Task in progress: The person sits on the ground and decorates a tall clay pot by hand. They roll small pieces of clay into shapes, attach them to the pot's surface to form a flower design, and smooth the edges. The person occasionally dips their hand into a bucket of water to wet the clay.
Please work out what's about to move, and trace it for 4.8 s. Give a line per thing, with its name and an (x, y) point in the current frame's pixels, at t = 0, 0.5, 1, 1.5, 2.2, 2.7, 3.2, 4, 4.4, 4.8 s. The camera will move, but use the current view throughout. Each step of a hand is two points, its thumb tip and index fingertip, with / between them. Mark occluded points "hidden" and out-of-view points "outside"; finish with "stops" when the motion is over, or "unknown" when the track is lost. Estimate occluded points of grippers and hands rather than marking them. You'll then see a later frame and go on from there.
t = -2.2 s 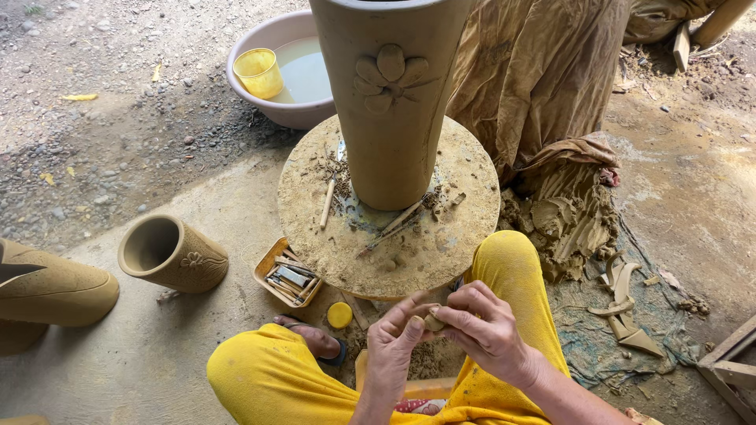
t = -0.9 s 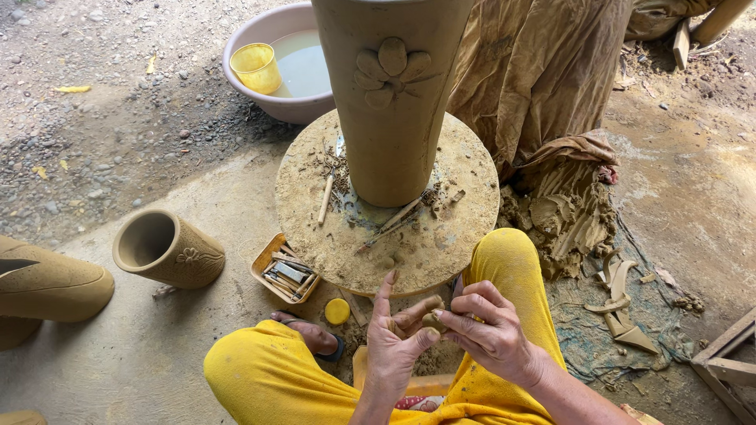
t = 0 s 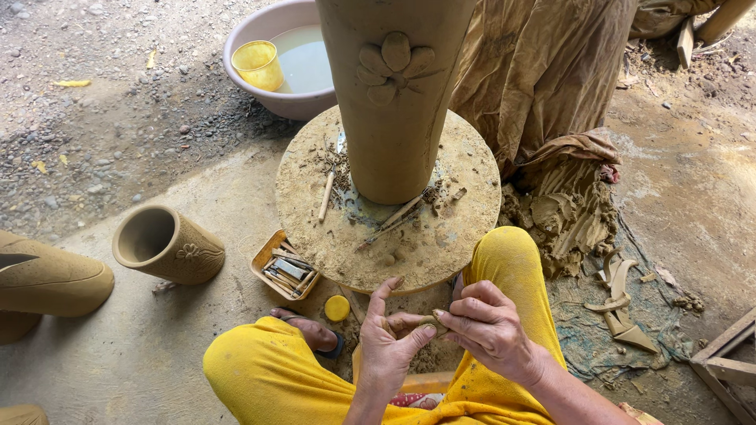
clay petal piece: (433, 322) (433, 320) (437, 323) (443, 323) (435, 320) (442, 93) (424, 83) stops
left hand: (434, 328)/(397, 278) (438, 333)/(392, 274) (429, 324)/(389, 277) (420, 319)/(383, 276) (431, 335)/(407, 277) (415, 334)/(388, 288) (409, 335)/(387, 295) (407, 336)/(386, 297) (406, 335)/(387, 299) (392, 330)/(374, 296)
right hand: (442, 340)/(437, 313) (444, 339)/(438, 311) (445, 337)/(442, 305) (448, 340)/(446, 304) (439, 327)/(423, 319) (443, 106)/(458, 93) (431, 94)/(447, 81) (425, 84)/(456, 69) (438, 94)/(509, 34) (421, 220)/(416, 217)

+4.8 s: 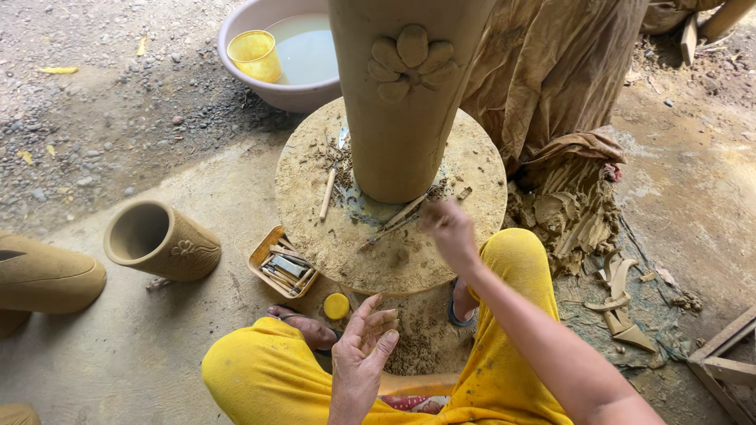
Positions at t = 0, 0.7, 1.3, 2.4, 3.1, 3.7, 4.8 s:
clay petal piece: (430, 216) (405, 306) (431, 323) (424, 335) (431, 338) (440, 338) (438, 338)
left hand: (395, 333)/(376, 297) (400, 318)/(378, 289) (431, 340)/(396, 288) (429, 338)/(387, 287) (435, 344)/(395, 293) (442, 343)/(398, 287) (430, 353)/(382, 290)
right hand: (424, 218)/(419, 215) (407, 308)/(404, 280) (437, 337)/(434, 316) (443, 355)/(435, 326) (446, 358)/(439, 320) (445, 354)/(437, 332) (452, 352)/(440, 327)

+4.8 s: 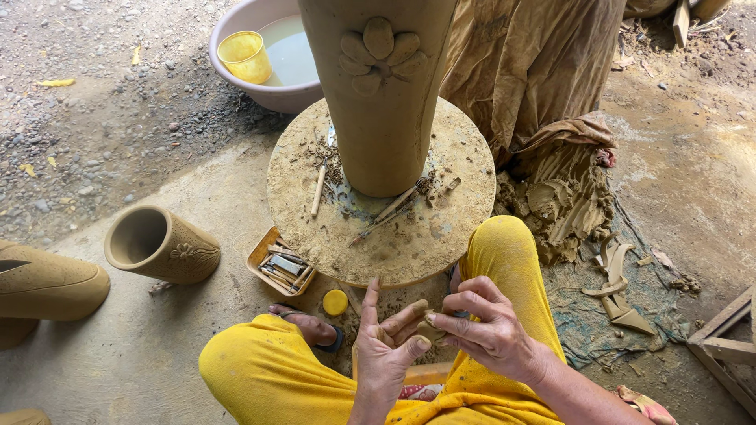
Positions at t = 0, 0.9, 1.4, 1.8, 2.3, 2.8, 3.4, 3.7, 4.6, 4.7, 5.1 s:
clay petal piece: (430, 327) (433, 325) (438, 320) (440, 317) (436, 309) (414, 184) (392, 96) (389, 91) stops
clay petal piece: hidden hidden hidden hidden hidden hidden hidden hidden (340, 190) (349, 205) (384, 259)
left hand: (422, 341)/(376, 282) (440, 333)/(393, 280) (440, 346)/(387, 283) (441, 343)/(392, 291) (431, 322)/(387, 275) (408, 197)/(402, 188) (388, 111)/(345, 101) (386, 105)/(343, 95) (355, 192)/(347, 184) (375, 229)/(377, 222) (393, 261)/(392, 252)
right hand: (444, 339)/(430, 315) (440, 343)/(429, 317) (445, 334)/(438, 308) (451, 330)/(441, 304) (446, 320)/(434, 296) (428, 193)/(427, 184) (402, 105)/(407, 91) (400, 97)/(403, 87) (419, 87)/(473, 66) (450, 94)/(485, 82) (439, 238)/(445, 229)

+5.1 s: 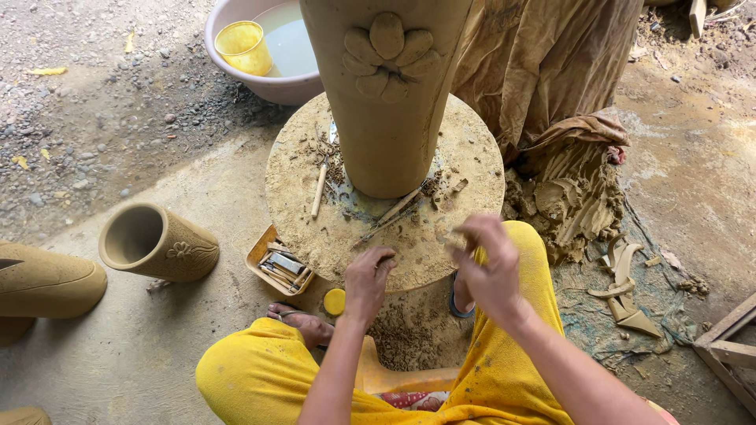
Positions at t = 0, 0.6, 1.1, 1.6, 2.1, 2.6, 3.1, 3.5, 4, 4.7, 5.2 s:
clay petal piece: (386, 260) (437, 315) (437, 321) (439, 323) (434, 329) (439, 331) (441, 329) (442, 328) (447, 328) (446, 333) (446, 337)
left hand: (396, 262)/(395, 253) (434, 320)/(402, 278) (439, 325)/(393, 271) (439, 329)/(392, 274) (442, 333)/(397, 274) (439, 331)/(392, 278) (441, 335)/(387, 275) (450, 343)/(396, 276) (443, 335)/(387, 276) (450, 344)/(392, 278) (442, 337)/(388, 278)
right hand: (445, 243)/(452, 233) (441, 337)/(442, 305) (443, 339)/(438, 307) (450, 344)/(443, 317) (446, 348)/(441, 323) (452, 352)/(442, 321) (449, 347)/(442, 320) (450, 345)/(443, 321) (456, 345)/(451, 318) (455, 355)/(447, 321) (454, 356)/(444, 326)

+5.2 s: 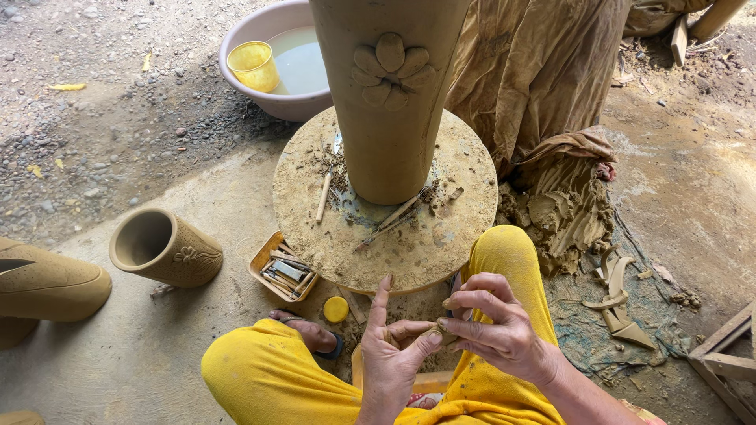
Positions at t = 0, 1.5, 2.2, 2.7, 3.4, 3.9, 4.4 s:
clay petal piece: (442, 334) (428, 109) (384, 214) (384, 223) (391, 246) (387, 257) (388, 261)
left hand: (438, 335)/(387, 280) (414, 313)/(395, 285) (391, 265)/(373, 236) (387, 236)/(380, 217) (390, 251)/(384, 235) (387, 262)/(382, 247) (388, 266)/(383, 250)
right hand: (450, 351)/(440, 322) (430, 110)/(442, 101) (391, 211)/(396, 213) (396, 231)/(396, 220) (406, 65)/(397, 41) (409, 61)/(387, 37) (402, 54)/(385, 32)

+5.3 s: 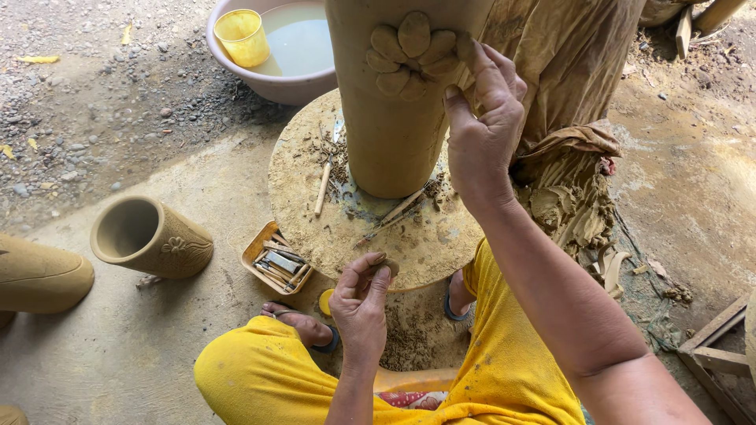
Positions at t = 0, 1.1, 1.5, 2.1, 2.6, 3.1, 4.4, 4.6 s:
clay petal piece: (387, 268) (385, 267) (422, 181) (460, 108) (460, 99) (438, 99) (425, 86) (423, 91)
left hand: (386, 273)/(380, 256) (388, 270)/(378, 252) (415, 191)/(413, 182) (433, 99)/(330, 66) (434, 81)/(347, 44) (409, 108)/(339, 58) (434, 90)/(316, 37) (399, 105)/(297, 61)
right hand: (451, 95)/(464, 42) (432, 83)/(488, 20) (436, 186)/(431, 168) (471, 118)/(479, 101) (470, 111)/(477, 94) (449, 105)/(455, 90) (460, 86)/(497, 56) (441, 92)/(522, 40)

